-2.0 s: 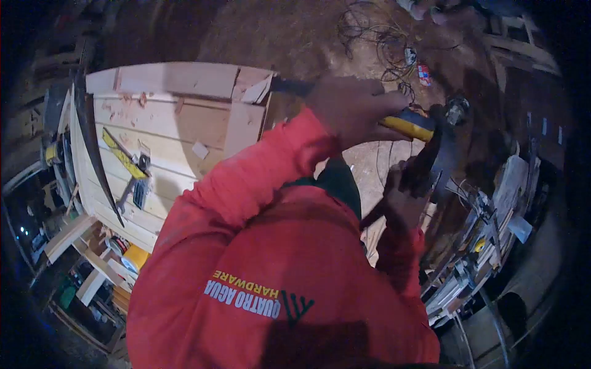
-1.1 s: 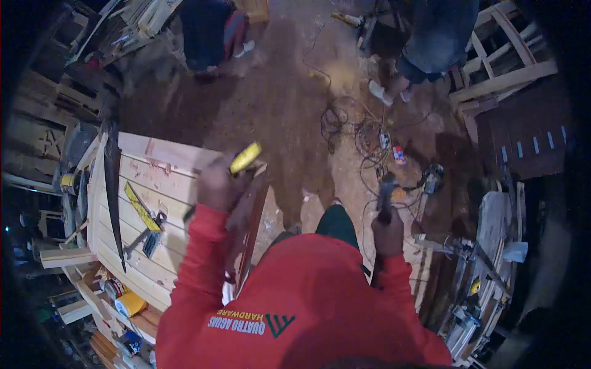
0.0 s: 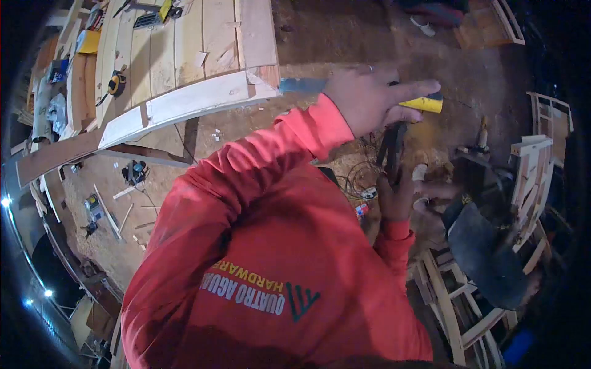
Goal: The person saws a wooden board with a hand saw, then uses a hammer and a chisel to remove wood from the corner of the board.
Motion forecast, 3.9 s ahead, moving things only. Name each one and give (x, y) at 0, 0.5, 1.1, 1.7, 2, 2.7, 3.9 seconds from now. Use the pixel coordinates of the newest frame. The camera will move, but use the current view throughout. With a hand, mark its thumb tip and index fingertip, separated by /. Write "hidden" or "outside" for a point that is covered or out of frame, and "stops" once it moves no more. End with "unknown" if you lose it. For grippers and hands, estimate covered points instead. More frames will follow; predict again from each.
chisel with yellow and black handle: (365, 92) (353, 63) (356, 60) (364, 58) (360, 61) (361, 63) (353, 61)
claw hammer with wooden handle: (390, 171) (388, 155) (458, 147) (413, 118) (404, 106) (418, 143) (468, 123)
left hand: (415, 122)/(432, 88) (402, 84)/(415, 48) (399, 78)/(402, 41) (400, 75)/(396, 47) (391, 76)/(382, 56) (388, 68)/(374, 53) (374, 71)/(371, 57)
right hand: (383, 176)/(389, 172) (380, 158)/(386, 154) (460, 131)/(464, 125) (401, 114)/(409, 100) (403, 120)/(409, 107) (416, 152)/(416, 141) (460, 107)/(461, 105)

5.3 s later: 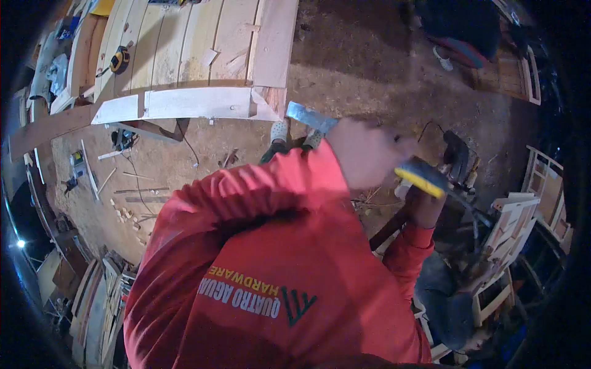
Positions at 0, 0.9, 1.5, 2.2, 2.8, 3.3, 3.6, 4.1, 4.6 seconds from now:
chisel with yellow and black handle: (369, 149) (357, 118) (346, 118) (345, 110) (345, 107) (325, 164) (205, 107) (132, 164) (215, 127)
claw hammer with wooden handle: (429, 192) (416, 195) (442, 194) (408, 181) (433, 191) (413, 181) (396, 140) (263, 1) (238, 1)
left hand: (390, 163)/(399, 147) (369, 128)/(375, 115) (365, 132)/(370, 117) (368, 126)/(371, 110) (360, 121)/(361, 105) (338, 169)/(352, 151) (244, 101)/(233, 76) (146, 140)/(128, 139) (233, 150)/(247, 137)
right hand: (416, 181)/(418, 174) (415, 178)/(421, 169) (445, 177)/(452, 173) (406, 170)/(412, 167) (419, 178)/(428, 167) (403, 170)/(410, 162) (381, 133)/(388, 123) (255, 7)/outside (226, 83)/(233, 93)

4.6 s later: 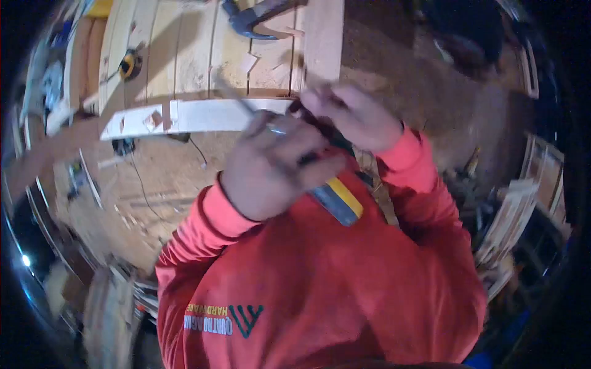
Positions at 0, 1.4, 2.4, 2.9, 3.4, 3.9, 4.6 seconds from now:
chisel with yellow and black handle: (291, 152) (322, 178) (318, 164) (306, 165) (301, 165) (308, 172) (310, 164)
left hand: (312, 175)/(332, 165) (328, 160)/(331, 173) (327, 156)/(323, 162) (318, 154)/(318, 159) (315, 160)/(310, 156) (309, 162)/(319, 176) (317, 169)/(318, 173)
right hand: (305, 106)/(300, 112) (317, 213)/(331, 188) (313, 206)/(330, 179) (298, 209)/(317, 185) (287, 207)/(304, 183) (306, 213)/(316, 189) (305, 210)/(316, 183)

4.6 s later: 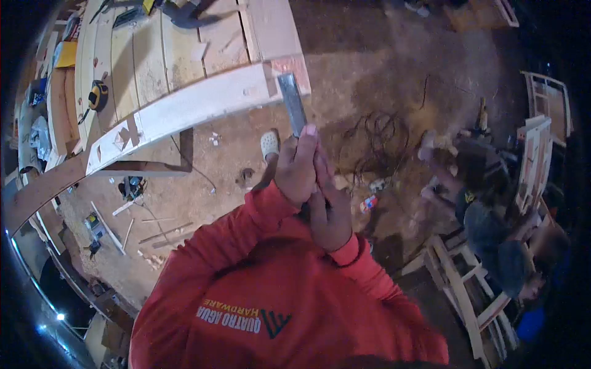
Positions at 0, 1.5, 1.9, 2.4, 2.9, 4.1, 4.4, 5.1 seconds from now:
chisel with yellow and black handle: (306, 140) (306, 150) (305, 148) (309, 142) (301, 154) (302, 123) (303, 140) (310, 130)
left hand: (316, 144)/(320, 150) (302, 138)/(324, 152) (303, 136)/(321, 152) (306, 131)/(321, 145) (303, 141)/(315, 156) (311, 135)/(318, 148) (313, 141)/(320, 161) (329, 132)/(327, 136)
right hand: (314, 196)/(318, 160) (314, 188)/(312, 157) (313, 186)/(313, 154) (319, 180)/(324, 149) (314, 186)/(315, 153) (316, 178)/(311, 152) (319, 188)/(318, 155) (323, 166)/(326, 134)

